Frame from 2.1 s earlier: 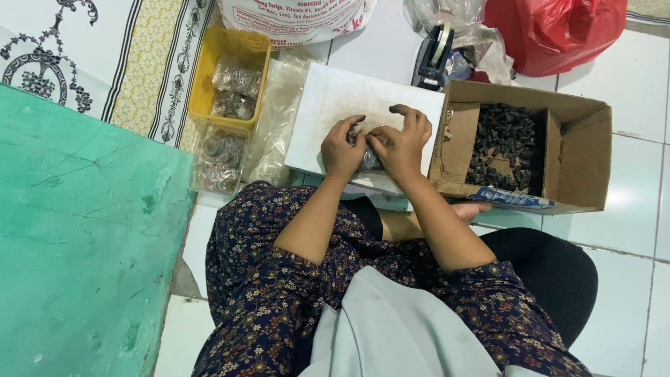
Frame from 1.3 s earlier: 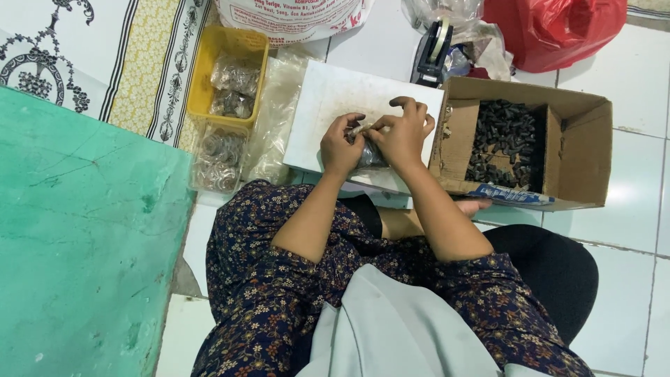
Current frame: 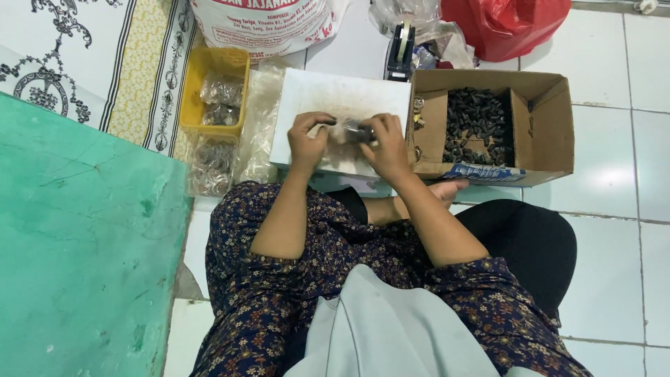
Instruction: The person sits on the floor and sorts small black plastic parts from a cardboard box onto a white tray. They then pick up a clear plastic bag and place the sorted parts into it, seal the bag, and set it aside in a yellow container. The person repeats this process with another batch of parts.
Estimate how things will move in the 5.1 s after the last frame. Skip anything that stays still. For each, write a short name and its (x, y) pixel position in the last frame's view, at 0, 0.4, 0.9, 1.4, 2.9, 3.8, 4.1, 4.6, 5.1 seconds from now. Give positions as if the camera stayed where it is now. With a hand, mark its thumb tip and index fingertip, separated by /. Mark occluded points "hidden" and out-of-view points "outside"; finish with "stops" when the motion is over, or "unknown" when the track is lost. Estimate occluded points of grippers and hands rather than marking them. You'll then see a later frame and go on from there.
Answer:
clear plastic bag of black parts: (355, 133) (351, 140) (360, 138) (358, 138) (358, 129) (237, 107) (220, 102) (222, 96) (227, 114)
left hand: (325, 128)/(333, 123) (333, 135)/(326, 135) (345, 132)/(339, 128) (356, 142)/(349, 132) (344, 124)/(338, 124) (221, 106)/(212, 110) (207, 110)/(185, 107) (223, 106)/(209, 96) (327, 116)/(326, 101)
right hand: (362, 145)/(363, 126) (359, 145)/(360, 139) (354, 148)/(375, 125) (366, 138)/(375, 130) (354, 137)/(375, 106) (239, 100)/(251, 85) (231, 101)/(228, 82) (237, 107)/(234, 104) (422, 126)/(426, 115)

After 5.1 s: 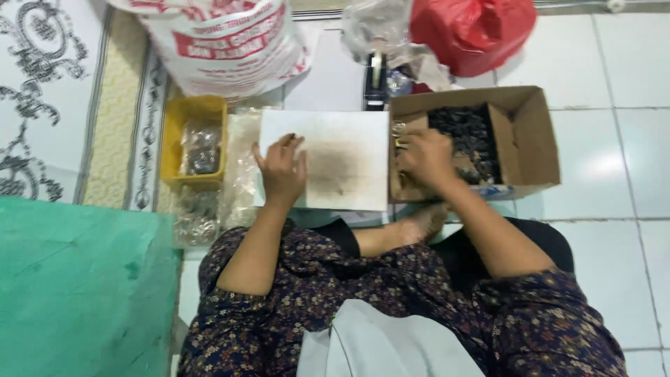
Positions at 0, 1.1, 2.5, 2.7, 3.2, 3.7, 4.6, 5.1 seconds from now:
small black plastic part: hidden hidden (427, 149) (429, 151) (409, 164) (377, 176) (372, 199) (370, 202)
left hand: (304, 153)/(302, 139) (424, 163)/(430, 153) (434, 141)/(427, 139) (437, 148)/(430, 145) (412, 165)/(409, 161) (375, 182)/(377, 179) (370, 203)/(371, 199) (371, 207)/(368, 204)
right hand: (402, 152)/(405, 141) (450, 160)/(451, 146) (440, 150)/(443, 144) (442, 151)/(443, 147) (417, 165)/(416, 166) (389, 176)/(390, 173) (381, 204)/(380, 200) (375, 207)/(374, 202)

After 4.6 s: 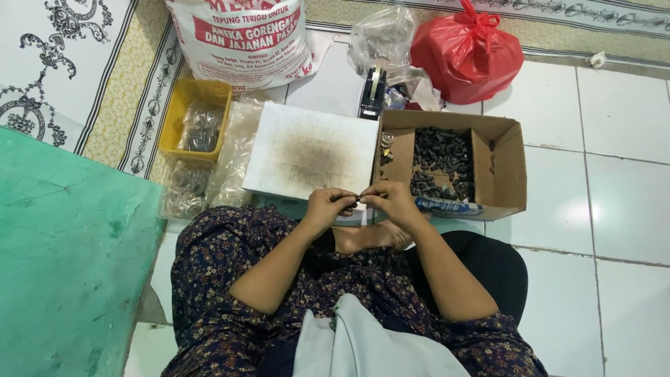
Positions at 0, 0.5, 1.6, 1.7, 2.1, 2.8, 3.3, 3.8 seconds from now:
small black plastic part: (358, 198) (357, 202) (335, 171) (326, 158) (298, 142) (283, 151) stops
left hand: (353, 198)/(355, 195) (354, 202)/(352, 199) (332, 169)/(329, 169) (319, 155)/(317, 155) (292, 150)/(290, 134) (279, 157)/(277, 134) (405, 162)/(412, 154) (424, 178)/(425, 179)
right hand: (362, 199)/(362, 195) (358, 203)/(358, 198) (332, 173)/(335, 168) (325, 160)/(330, 154) (299, 141)/(301, 138) (317, 152)/(314, 137) (449, 176)/(448, 171) (438, 191)/(443, 181)

